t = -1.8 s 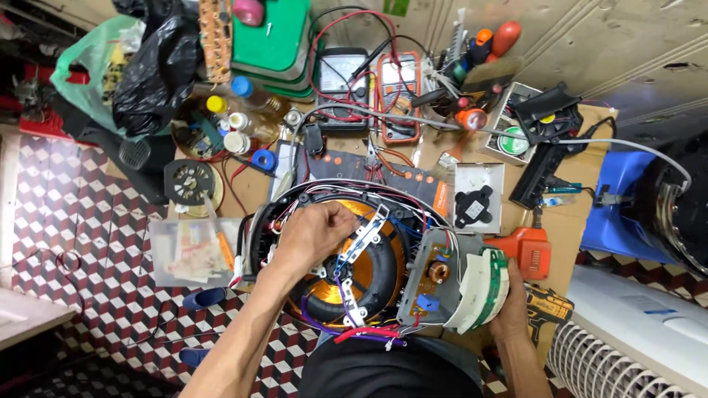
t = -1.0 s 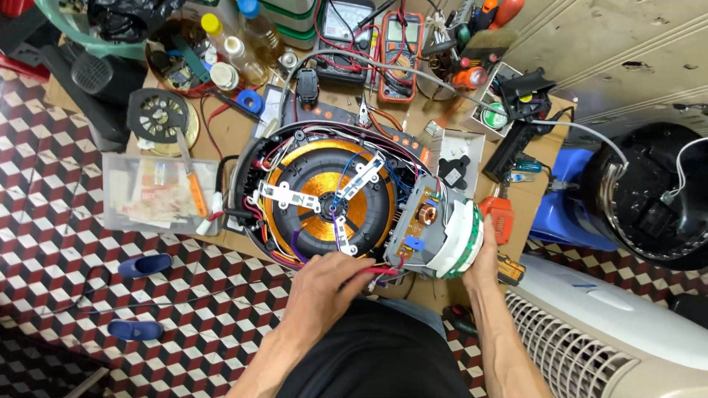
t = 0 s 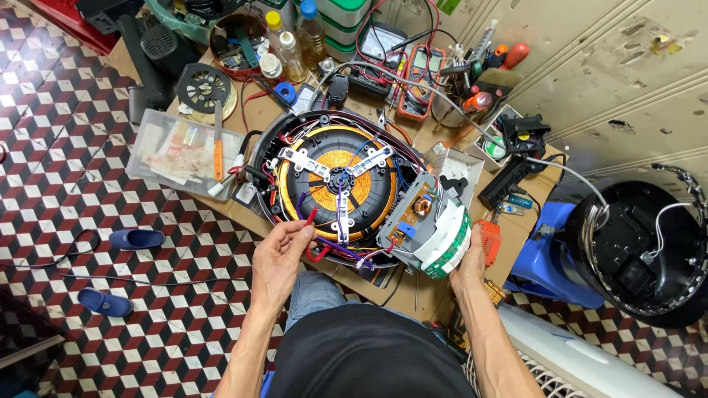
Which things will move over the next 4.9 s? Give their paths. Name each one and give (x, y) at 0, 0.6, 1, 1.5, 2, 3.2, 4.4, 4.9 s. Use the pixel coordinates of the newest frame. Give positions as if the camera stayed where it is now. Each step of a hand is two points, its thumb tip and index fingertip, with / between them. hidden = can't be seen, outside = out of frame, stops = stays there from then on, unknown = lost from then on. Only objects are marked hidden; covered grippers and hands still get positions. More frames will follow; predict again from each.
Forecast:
grey circuit board assembly with green and white panel: (427, 227) (423, 227) (426, 224) (424, 223) (428, 226) (422, 241) (420, 242) (416, 244)
thick red wire: (309, 238) (356, 268) (345, 271) (324, 191) (322, 228) stops
left hand: (308, 231)/(311, 224) (336, 266)/(345, 248) (340, 257)/(335, 248) (327, 194)/(310, 184) (397, 292)/(389, 272) (399, 281)/(399, 261) (393, 290)/(397, 259) (395, 294)/(396, 261)
right hand: (479, 225)/(460, 220) (430, 232)/(472, 221) (427, 230)/(470, 218) (431, 236)/(449, 221) (431, 236)/(452, 220) (457, 255)/(468, 238) (439, 295)/(460, 256) (435, 253)/(444, 223)

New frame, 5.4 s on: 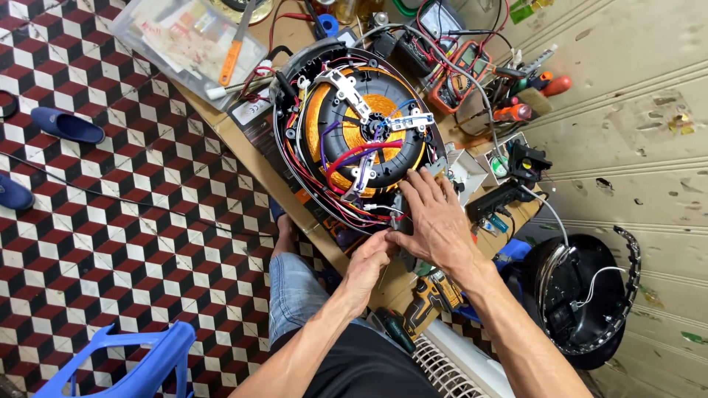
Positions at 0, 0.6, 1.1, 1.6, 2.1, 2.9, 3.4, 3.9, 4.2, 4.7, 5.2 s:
grey circuit board assembly with green and white panel: (426, 205) (440, 208) (442, 201) (448, 193) (454, 196) (451, 202) (443, 208) (432, 217) stops
thin purple wire: (350, 234) (350, 234) (378, 228) (382, 223) (389, 235) (384, 235) (376, 225) hidden hidden hidden hidden
left hand: (387, 261)/(400, 232) (382, 240)/(392, 239) (385, 250)/(381, 248) (379, 249)/(384, 244) (372, 250)/(374, 238) (368, 246)/(368, 236) (389, 242)/(391, 234) (387, 237)/(392, 229) (387, 234)/(391, 232) (389, 232)/(393, 233) (384, 235)/(390, 233)
right hand: (390, 239)/(406, 179) (399, 246)/(420, 206) (405, 244)/(422, 205) (408, 240)/(426, 197) (409, 242)/(427, 199) (409, 242)/(426, 198) (403, 245)/(422, 203) (479, 209)/(486, 202) (477, 218)/(451, 233) (466, 223)/(443, 218) (454, 227)/(434, 221)

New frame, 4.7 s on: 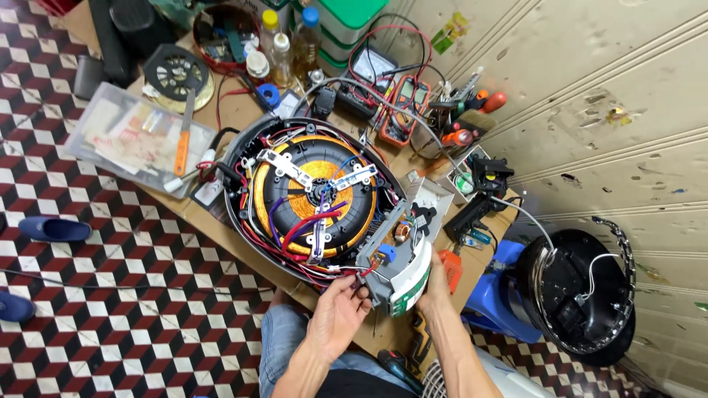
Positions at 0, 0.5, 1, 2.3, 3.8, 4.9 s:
grey circuit board assembly with green and white panel: (396, 256) (395, 251) (385, 254) (383, 262) (385, 258) (391, 256)
left hand: (349, 279)/(353, 277) (344, 282)/(351, 278) (343, 283)/(343, 279) (344, 285)/(349, 274) (367, 262)/(360, 234) (364, 269)/(365, 231)
right hand: (430, 245)/(409, 244) (421, 251)/(401, 247) (434, 238)/(440, 239) (383, 273)/(369, 243) (428, 257)/(410, 263) (431, 249)/(417, 248)

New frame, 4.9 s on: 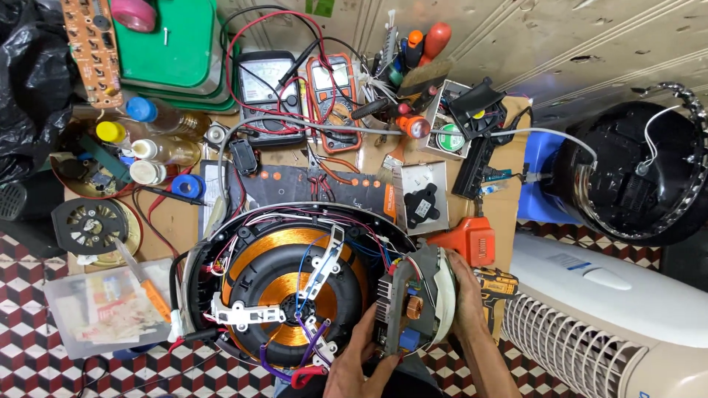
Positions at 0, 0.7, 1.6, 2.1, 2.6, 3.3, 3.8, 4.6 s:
grey circuit board assembly with green and white panel: (416, 301) (404, 284) (410, 293) stops
thin blue wire with small plug: (365, 250) (365, 250) (402, 264) hidden hidden hidden (399, 250) hidden
left hand: (393, 358)/(374, 299) (381, 362)/(373, 299) (389, 269)/(392, 259) (386, 271)/(386, 265) (383, 269)/(386, 261) (385, 272)/(383, 265) (381, 273)/(379, 270) (381, 269)/(375, 269)
right hand: (455, 258)/(441, 250) (380, 301)/(422, 271) (389, 303)/(414, 294) (390, 300)/(414, 294) (387, 291)/(411, 285) (389, 296)/(409, 283) (388, 300)/(403, 296) (389, 298)/(403, 298)

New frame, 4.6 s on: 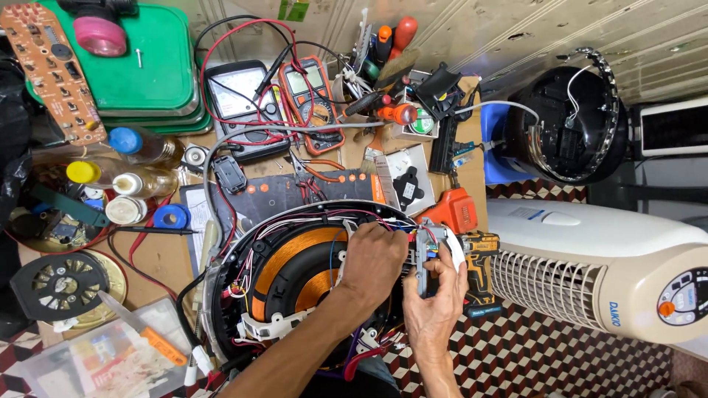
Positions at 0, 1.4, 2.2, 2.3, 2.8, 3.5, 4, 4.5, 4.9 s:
grey circuit board assembly with green and white panel: (433, 258) (436, 262) (439, 267) (439, 267) (429, 286) (420, 296) (418, 298) stops
thin blue wire with small plug: hidden hidden hidden hidden hidden (400, 271) (403, 271) (410, 266) (413, 264)
left hand: (400, 247)/(395, 249) (396, 234)/(399, 229) (412, 249)/(413, 245) (412, 251)/(413, 245) (405, 260)/(406, 253) (405, 256)/(404, 259) (405, 260)/(405, 261) (414, 255)/(416, 255) (421, 255)/(420, 253)
right hand: (414, 272)/(429, 268) (419, 292)/(433, 288) (418, 298)/(435, 294) (417, 299)/(435, 294) (471, 274)/(452, 273) (459, 271)/(442, 265) (462, 272)/(441, 265) (464, 273)/(439, 267) (463, 273)/(436, 269)

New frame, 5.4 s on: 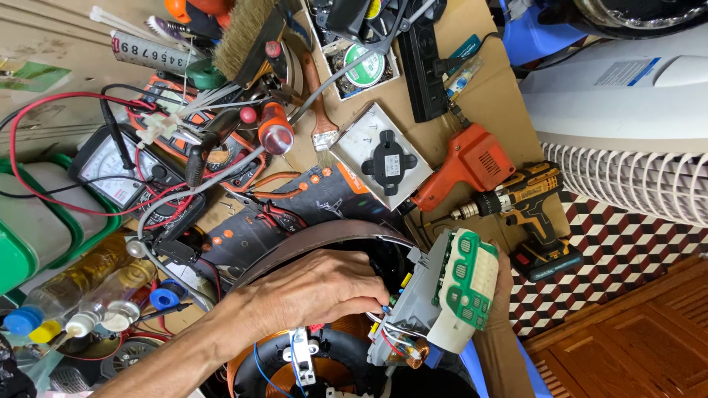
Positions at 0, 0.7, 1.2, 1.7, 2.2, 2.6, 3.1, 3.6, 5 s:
left hand: (377, 318)/(377, 306) (375, 310)/(379, 306) (374, 311)/(378, 307) (372, 309)/(376, 307) (374, 304)/(376, 301) (373, 305)/(377, 302) (371, 304)/(375, 301) (372, 302)/(378, 301) (374, 295)/(378, 295)

